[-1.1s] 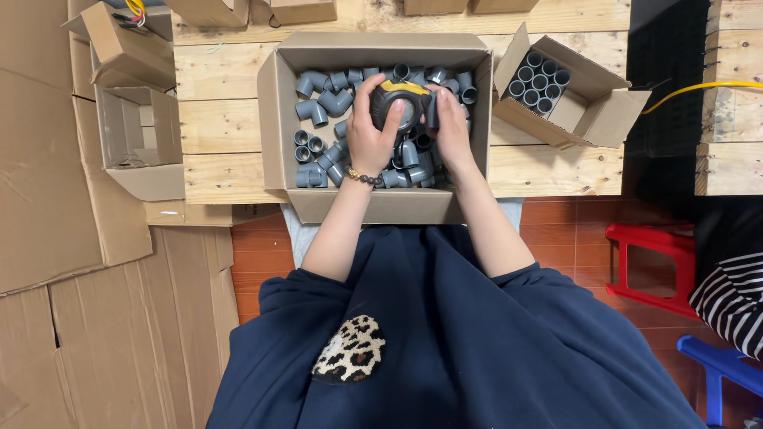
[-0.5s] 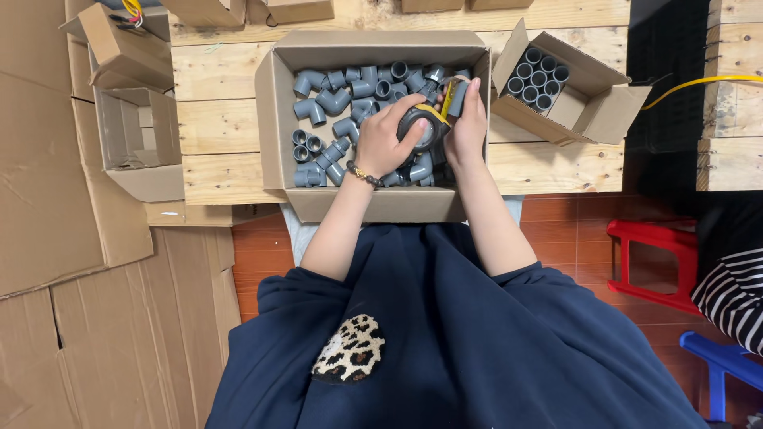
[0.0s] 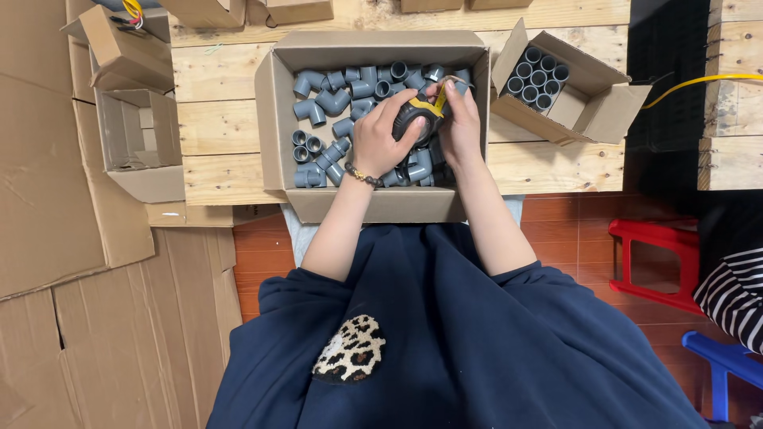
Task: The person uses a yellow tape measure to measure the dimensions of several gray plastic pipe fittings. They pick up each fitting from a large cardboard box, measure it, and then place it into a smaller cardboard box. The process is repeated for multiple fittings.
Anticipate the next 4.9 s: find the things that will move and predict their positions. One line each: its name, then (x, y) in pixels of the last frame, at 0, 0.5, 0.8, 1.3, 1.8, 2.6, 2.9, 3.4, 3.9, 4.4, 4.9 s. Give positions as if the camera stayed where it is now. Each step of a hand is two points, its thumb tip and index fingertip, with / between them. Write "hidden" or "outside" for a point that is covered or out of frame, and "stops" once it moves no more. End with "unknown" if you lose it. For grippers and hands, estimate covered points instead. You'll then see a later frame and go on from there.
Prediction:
yellow and black tape measure: (417, 120) (397, 113) (379, 105) (382, 104) (385, 104) (385, 108) (360, 104) (282, 127) (207, 157) (216, 161) (239, 149)
gray straight pipe coupling: (451, 95) (444, 103) (466, 102) (619, 66) (595, 94) stops
gray straight pipe coupling: (314, 144) (314, 144) (314, 144) (314, 144) (314, 144) (314, 144) (314, 144) (314, 144) (314, 144) (315, 143) (323, 111)
left hand: (419, 118)/(414, 93) (390, 114)/(381, 86) (370, 104)/(356, 78) (373, 102)/(362, 79) (375, 103)/(365, 80) (379, 106)/(367, 83) (347, 108)/(334, 83) (259, 139)/(249, 121) (182, 178)/(176, 161) (190, 179)/(186, 162) (215, 161)/(207, 141)
right hand: (448, 83)/(443, 83) (465, 80)/(440, 92) (481, 89)/(469, 79) (608, 73)/(634, 53) (588, 104)/(597, 81) (586, 99)/(611, 84) (551, 71)/(563, 74) (386, 106)/(382, 87) (313, 124)/(296, 95) (306, 158)/(300, 126) (317, 116)/(313, 94)

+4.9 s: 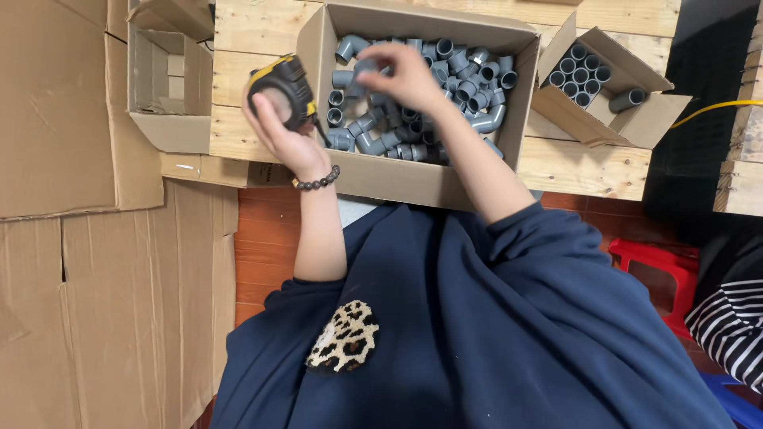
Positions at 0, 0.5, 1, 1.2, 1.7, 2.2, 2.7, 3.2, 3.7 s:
yellow and black tape measure: (281, 94) (424, 18) (437, 35) (442, 39) (458, 53) (459, 63) (457, 60) (462, 65) (466, 66)
gray straight pipe coupling: (367, 72) (475, 42) (485, 43) (485, 43) (498, 44) (499, 36) (499, 46) (508, 57) (511, 58)
left hand: (258, 101)/(250, 83) (409, 6)/outside (433, 23)/(428, 14) (439, 26)/(433, 16) (460, 44)/(463, 25) (463, 51)/(466, 34) (460, 52)/(459, 26) (464, 63)/(465, 37) (467, 71)/(467, 40)
right hand: (358, 78)/(356, 56) (490, 21)/(463, 9) (500, 18)/(474, 1) (503, 15)/(474, 4) (516, 18)/(492, 27) (521, 15)/outside (518, 28)/(497, 0) (545, 12)/(518, 47) (556, 18)/(518, 52)

